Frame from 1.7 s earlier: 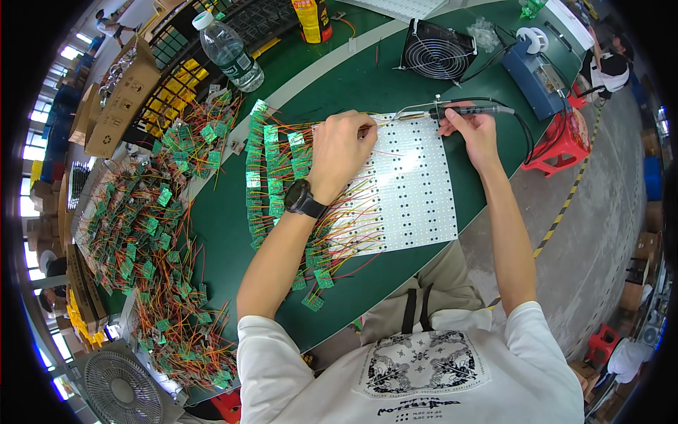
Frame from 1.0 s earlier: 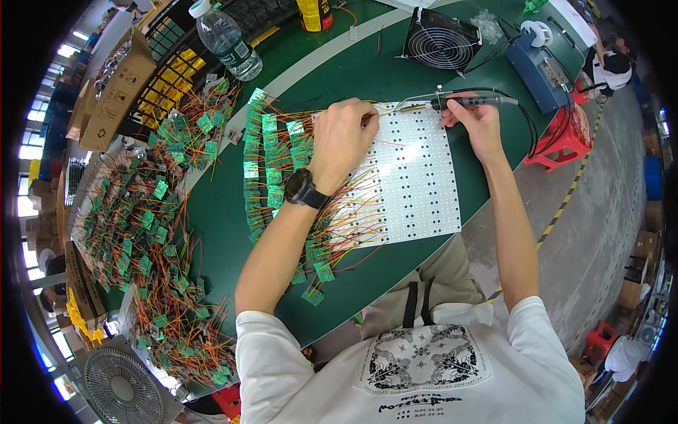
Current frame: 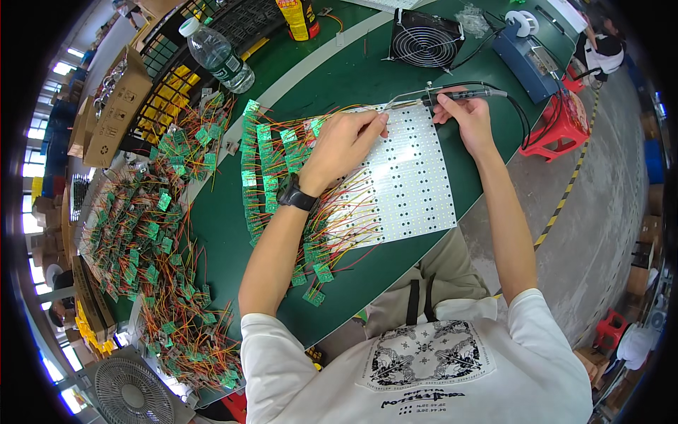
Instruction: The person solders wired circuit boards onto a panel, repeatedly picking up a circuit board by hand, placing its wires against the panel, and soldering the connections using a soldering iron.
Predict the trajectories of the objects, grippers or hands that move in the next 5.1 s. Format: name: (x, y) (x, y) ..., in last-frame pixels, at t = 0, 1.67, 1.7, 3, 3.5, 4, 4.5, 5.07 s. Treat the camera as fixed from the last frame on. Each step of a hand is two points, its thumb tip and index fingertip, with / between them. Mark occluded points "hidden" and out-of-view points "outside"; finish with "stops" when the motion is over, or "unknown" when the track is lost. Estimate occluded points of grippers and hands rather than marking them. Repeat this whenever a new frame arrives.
small green wired circuit board: (315, 127) (311, 123) (310, 123) (326, 139) (326, 139) (326, 139) hidden hidden
small green wired circuit board: hidden hidden hidden (241, 295) (234, 272) (280, 173) hidden hidden
left hand: (384, 123)/(378, 130) (373, 118)/(365, 117) (373, 118)/(365, 116) (230, 303)/(223, 306) (223, 269)/(224, 266) (266, 157)/(267, 153) (361, 105)/(362, 106) (366, 125)/(364, 121)

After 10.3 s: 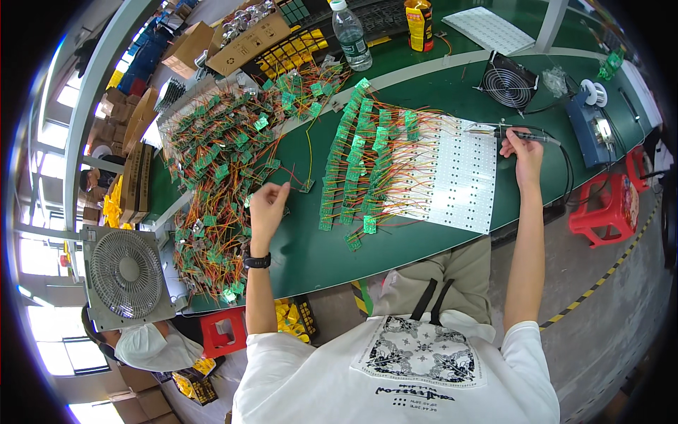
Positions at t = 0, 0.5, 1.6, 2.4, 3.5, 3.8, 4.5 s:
small green wired circuit board: (307, 185) (305, 178) (300, 174) (288, 196) (421, 150) hidden hidden
left hand: (288, 184)/(285, 187) (313, 180)/(304, 174) (299, 170)/(297, 170) (282, 188)/(281, 182) (442, 122)/(441, 124) (451, 130)/(447, 127) (450, 137)/(449, 132)

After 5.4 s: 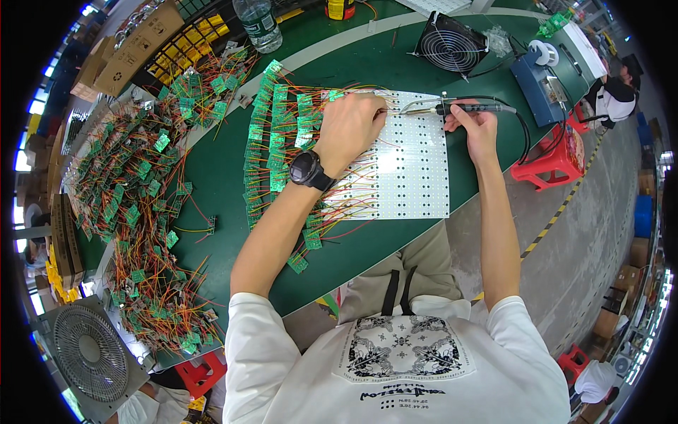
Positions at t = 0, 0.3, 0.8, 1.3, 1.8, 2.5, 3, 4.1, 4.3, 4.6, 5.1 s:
left hand: (383, 114)/(381, 110) (389, 110)/(386, 106) (394, 109)/(383, 110) (396, 124)/(379, 126) (388, 118)/(378, 117) (382, 117)/(379, 112) (381, 118)/(379, 114) (395, 118)/(378, 127) (394, 116)/(384, 117) (390, 118)/(386, 115) (387, 121)/(384, 118)

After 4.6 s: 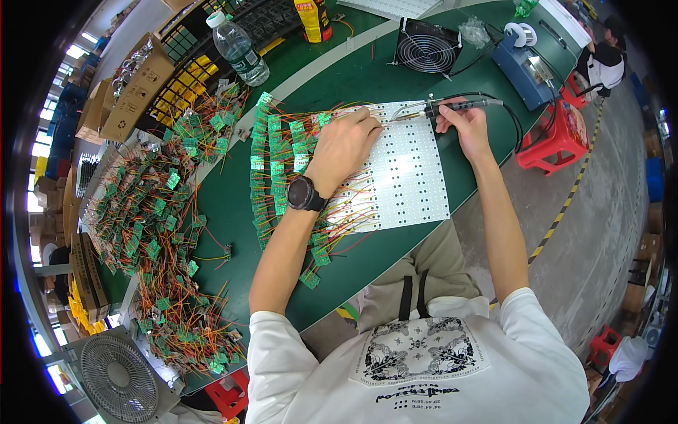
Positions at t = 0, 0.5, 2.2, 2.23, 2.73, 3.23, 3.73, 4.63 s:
small green wired circuit board: (228, 251) (228, 251) (228, 251) (228, 251) (230, 258) (232, 263) (250, 243) hidden
left hand: (378, 131)/(374, 129) (376, 134)/(373, 132) (370, 132)/(369, 120) (370, 130)/(369, 114) (227, 244)/(226, 270) (225, 256)/(222, 256) (246, 234)/(249, 221) (368, 146)/(366, 144)

